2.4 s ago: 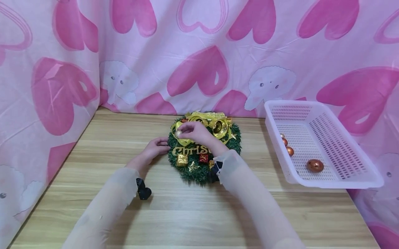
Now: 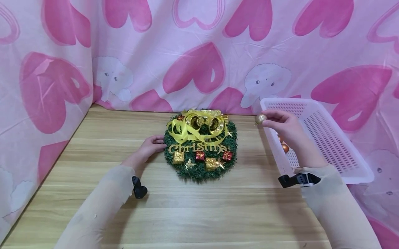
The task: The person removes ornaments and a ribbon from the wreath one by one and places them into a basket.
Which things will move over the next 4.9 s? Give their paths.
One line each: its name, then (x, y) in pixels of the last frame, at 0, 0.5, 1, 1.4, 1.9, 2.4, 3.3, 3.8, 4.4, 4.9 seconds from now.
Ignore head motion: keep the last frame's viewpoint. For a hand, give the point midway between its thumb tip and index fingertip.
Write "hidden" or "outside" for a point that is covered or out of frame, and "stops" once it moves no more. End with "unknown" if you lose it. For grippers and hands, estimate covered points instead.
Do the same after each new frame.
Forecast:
small pale gold ball ornament: (261, 119) (287, 120) (298, 127) (300, 132) (294, 141) hidden hidden hidden hidden hidden
right hand: (262, 118) (288, 118) (301, 126) (304, 130) (306, 134) (300, 130) (237, 118) (206, 125) (195, 132) (187, 132)

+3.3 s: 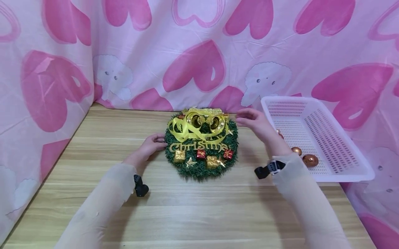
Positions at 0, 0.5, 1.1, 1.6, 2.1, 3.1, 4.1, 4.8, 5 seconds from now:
yellow ribbon bow: (185, 127) (185, 127) (185, 127) (185, 127) (185, 127) (186, 127) (200, 112) (218, 96) (225, 90)
right hand: (237, 116) (207, 124) (196, 130) (188, 131) (186, 130) (191, 136) (204, 113) (225, 95) (231, 90)

